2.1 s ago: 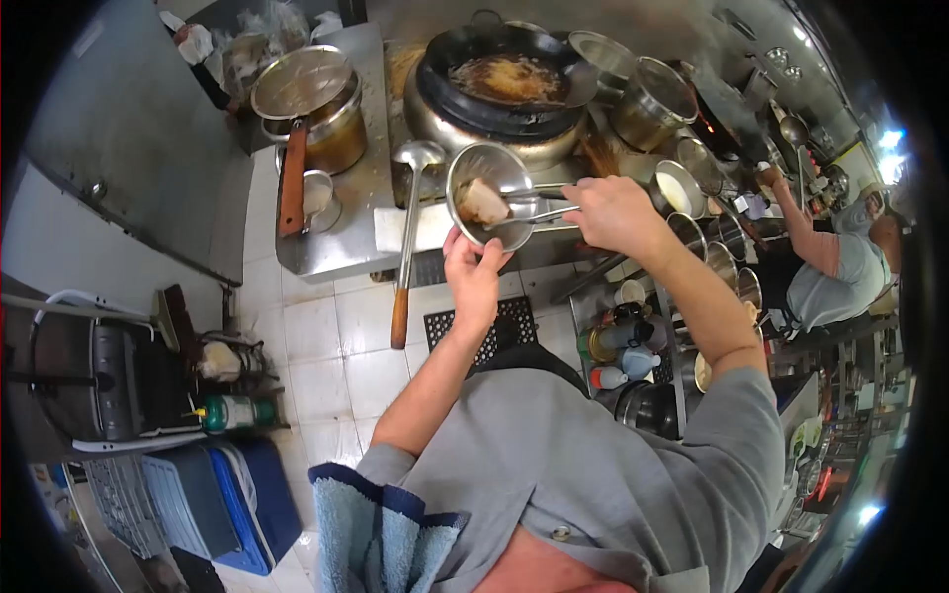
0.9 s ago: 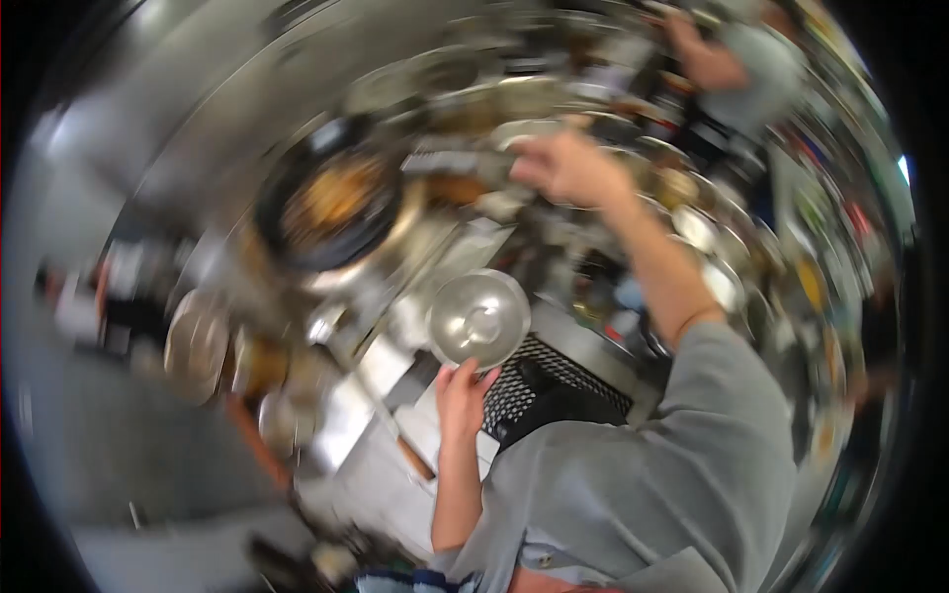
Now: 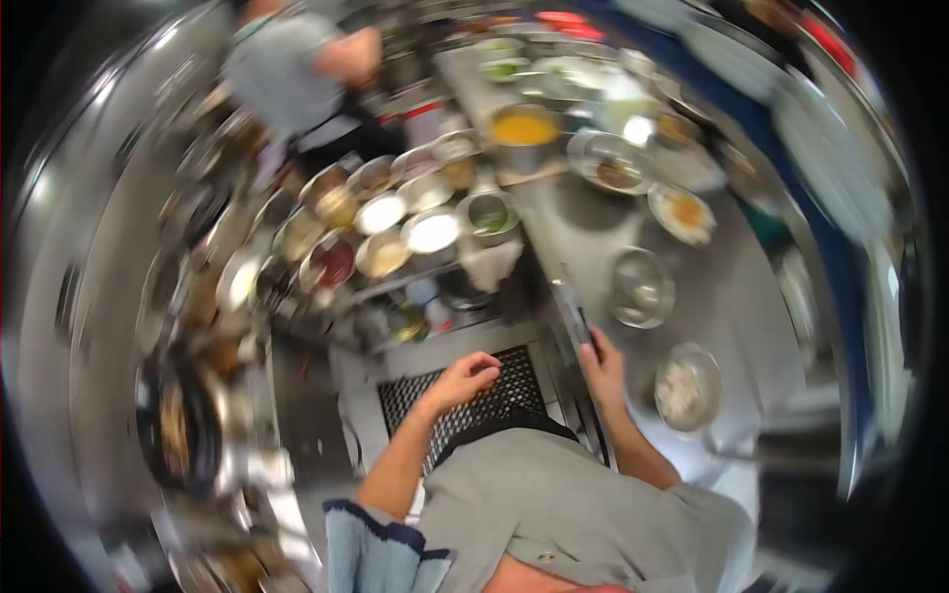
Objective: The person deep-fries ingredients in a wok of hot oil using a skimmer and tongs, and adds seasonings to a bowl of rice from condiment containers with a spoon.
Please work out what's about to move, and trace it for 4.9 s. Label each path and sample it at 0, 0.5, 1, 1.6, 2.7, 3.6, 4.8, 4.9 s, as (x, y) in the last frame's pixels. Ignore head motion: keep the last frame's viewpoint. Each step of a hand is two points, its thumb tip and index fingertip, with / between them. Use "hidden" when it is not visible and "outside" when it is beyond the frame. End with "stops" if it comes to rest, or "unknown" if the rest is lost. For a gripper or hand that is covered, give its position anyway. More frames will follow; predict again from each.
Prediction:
metal tongs with black grips: (577, 319) (430, 298) (378, 373) (445, 359) (433, 351) (386, 341) (431, 306) (441, 304)
wooden-handled skimmer: outside outside (170, 545) (183, 476) (184, 482) (177, 484) (178, 475) (178, 475)
left hand: (496, 372)/(498, 368) outside (215, 559)/(214, 561) (212, 517)/(194, 505) (218, 529)/(198, 515) (211, 528)/(191, 514) (191, 253)/(214, 243) (190, 250)/(202, 241)
right hand: (587, 346)/(594, 327) (455, 322)/(452, 312) (398, 387)/(404, 371) (462, 380)/(463, 372) (451, 369)/(452, 361) (405, 355)/(408, 350) (446, 321)/(446, 327) (453, 322)/(454, 332)

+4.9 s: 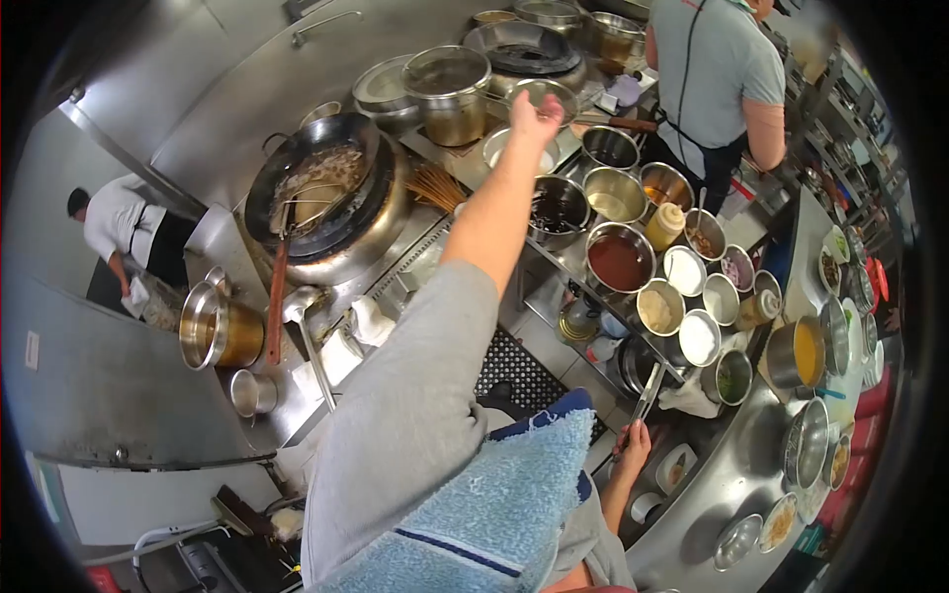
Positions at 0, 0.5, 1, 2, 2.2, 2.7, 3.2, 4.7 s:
metal tongs with black grips: (648, 397) (638, 389) (600, 385) (591, 393) (590, 388) (629, 382) (589, 370) (603, 433)
wire-handled fine mesh strainer: (452, 76) (320, 108) (230, 190) (286, 147) (299, 156) (318, 178) (203, 183) (308, 206)
left hand: (521, 90)/(541, 97) (309, 251)/(317, 251) (214, 306)/(207, 293) (234, 219)/(237, 211) (255, 221)/(254, 216) (291, 236)/(288, 229) (184, 252)/(190, 253) (278, 327)/(265, 330)
right hand: (639, 420)/(629, 424) (638, 412)/(630, 417) (604, 409)/(599, 419) (588, 416)/(581, 418) (589, 411)/(583, 417) (627, 404)/(620, 405) (587, 391)/(583, 394) (600, 457)/(593, 457)

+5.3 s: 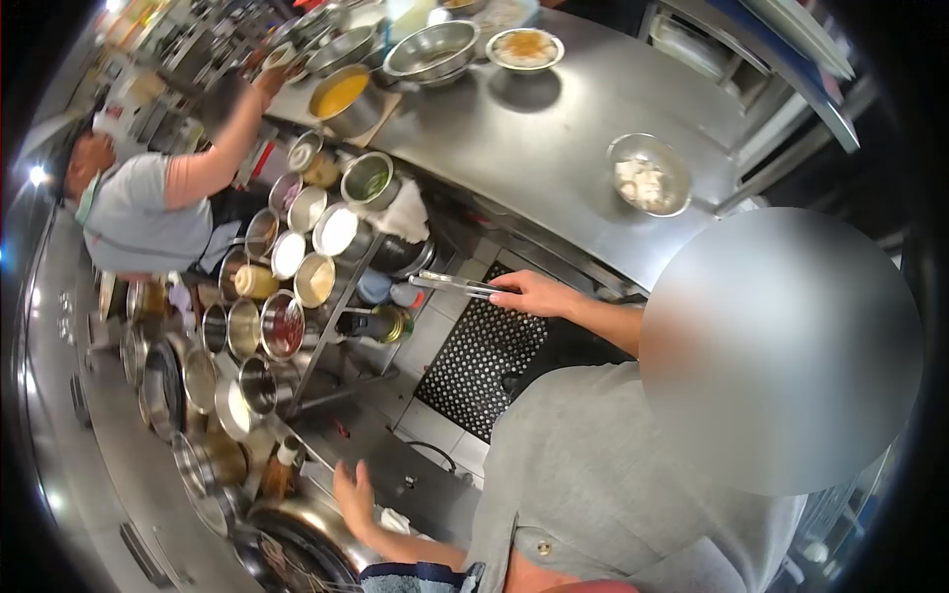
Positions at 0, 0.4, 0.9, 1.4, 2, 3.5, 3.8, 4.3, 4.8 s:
metal tongs with black grips: (463, 285) (675, 169) (574, 202) (287, 459) (201, 567) (244, 569) (197, 579) outside (262, 563)
steel bowl of battered pieces: (649, 175) (649, 175) (535, 229) (297, 488) (283, 565) (287, 582) (289, 579) (317, 578) (284, 573)
left hand: (362, 464)/(344, 461) (611, 199)/(611, 201) (517, 264)/(518, 259) (340, 490)/(348, 488) (313, 556)/(313, 557) (314, 570)/(316, 570) (313, 569)/(311, 571) (339, 566)/(337, 567) (315, 564)/(317, 565)
right hand: (494, 298)/(490, 292) (693, 211)/(683, 200) (609, 211)/(601, 194) (279, 424)/(270, 428) (178, 547)/(176, 550) (214, 556)/(215, 559) (175, 563)/(175, 566) (212, 579)/(211, 577) (235, 548)/(234, 551)

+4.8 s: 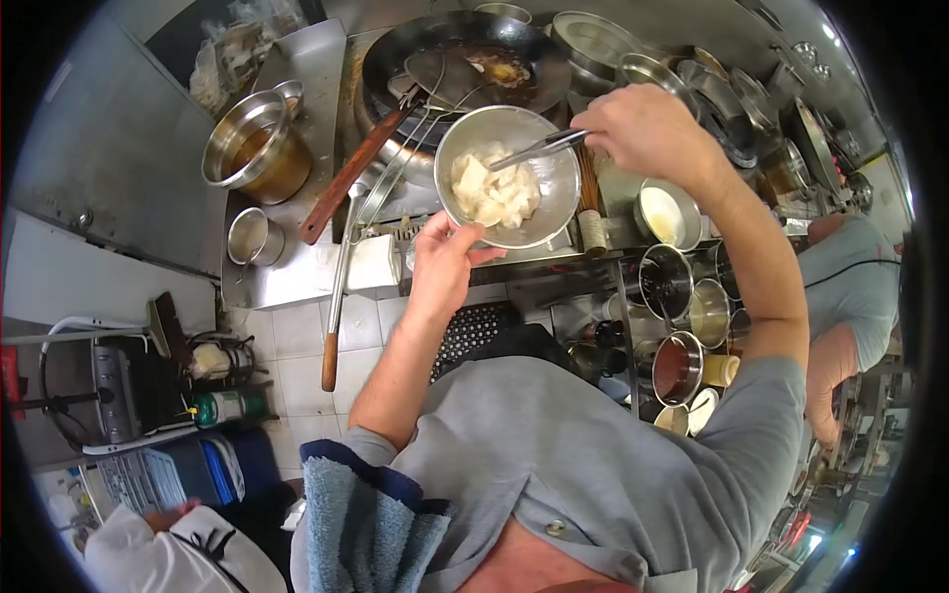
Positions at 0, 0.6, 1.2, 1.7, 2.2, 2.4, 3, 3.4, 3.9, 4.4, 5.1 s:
metal tongs with black grips: (543, 147) (557, 54) outside (530, 96) (534, 84) outside (554, 41) (542, 28) (516, 59) (569, 65) (538, 80)
steel bowl of battered pieces: (507, 176) (494, 140) (469, 111) (470, 143) (482, 126) (473, 124) (441, 165) (426, 186) (430, 187) (436, 205) (419, 242)
left hand: (480, 226)/(477, 231) (476, 189)/(477, 176) (455, 151)/(451, 136) (461, 188)/(456, 197) (467, 172)/(466, 176) (462, 169)/(465, 160) (428, 217)/(428, 204) (414, 245)/(414, 230) (422, 245)/(422, 234) (418, 263)/(419, 253) (405, 299)/(406, 287)
right hand: (598, 142)/(593, 128) (619, 43)/(606, 29) outside (578, 86)/(572, 73) (589, 72)/(579, 61) (639, 4)/outside (588, 37)/(584, 34) (572, 34)/(575, 30) (542, 54)/(543, 51) (599, 69)/(603, 66) (565, 79)/(567, 71)

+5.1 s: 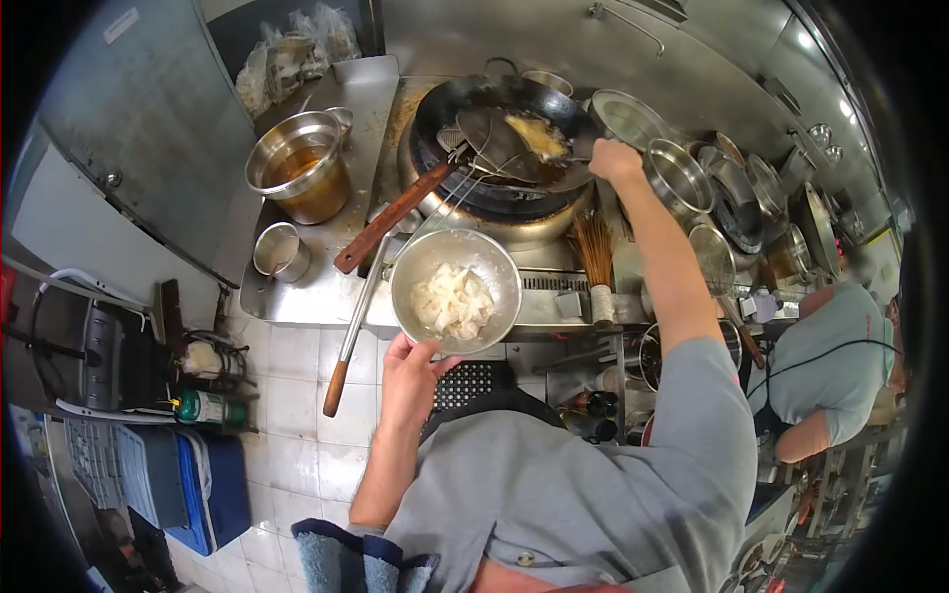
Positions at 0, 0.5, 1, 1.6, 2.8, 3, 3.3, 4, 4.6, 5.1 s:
metal tongs with black grips: (577, 159) (617, 141) (616, 148) (537, 70) (521, 77) (546, 41) (579, 153) (593, 126) (588, 132) (568, 190)
steel bowl of battered pieces: (455, 292) (474, 272) (525, 222) (508, 211) (510, 217) (491, 212) (509, 199) (542, 179) (493, 200) (541, 199)
left hand: (434, 342)/(436, 331) (451, 316)/(454, 306) (500, 262)/(502, 261) (488, 255)/(486, 241) (486, 259)/(490, 251) (472, 257)/(471, 257) (486, 242)/(482, 248) (520, 217)/(517, 216) (469, 240)/(473, 228) (511, 240)/(515, 235)
right hand: (601, 161)/(603, 154) (662, 167)/(659, 152) (670, 148)/(663, 136) (559, 77)/(558, 73) (545, 74)/(546, 69) (578, 57)/(581, 54) (626, 157)/(616, 138) (637, 120)/(629, 112) (614, 135)/(616, 133) (620, 182)/(619, 175)

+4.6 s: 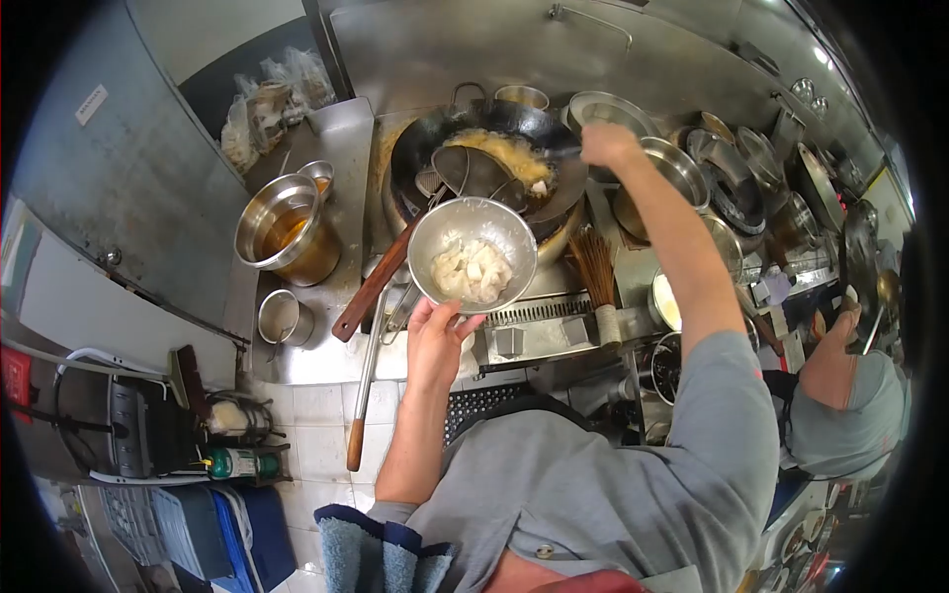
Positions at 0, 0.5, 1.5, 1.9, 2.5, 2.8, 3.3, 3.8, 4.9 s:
metal tongs with black grips: (565, 153) (545, 235) (573, 80) (582, 210) (518, 88) (510, 89) (600, 218) (595, 200) (596, 221)
steel bowl of battered pieces: (472, 255) (519, 249) (486, 260) (518, 248) (514, 259) (510, 260) (512, 248) (542, 240) (468, 308)
left hand: (453, 301)/(457, 287) (494, 296)/(497, 290) (470, 304)/(467, 310) (501, 293)/(501, 293) (493, 305)/(490, 308) (489, 308)/(486, 311) (497, 294)/(492, 299) (524, 287)/(517, 293) (457, 354)/(458, 346)
right hand: (593, 151)/(595, 147) (599, 217)/(597, 209) (612, 91)/(606, 74) (635, 200)/(631, 190) (568, 75)/(564, 72) (535, 98)/(536, 93) (656, 230)/(646, 195) (642, 211)/(640, 197) (638, 244)/(633, 218)

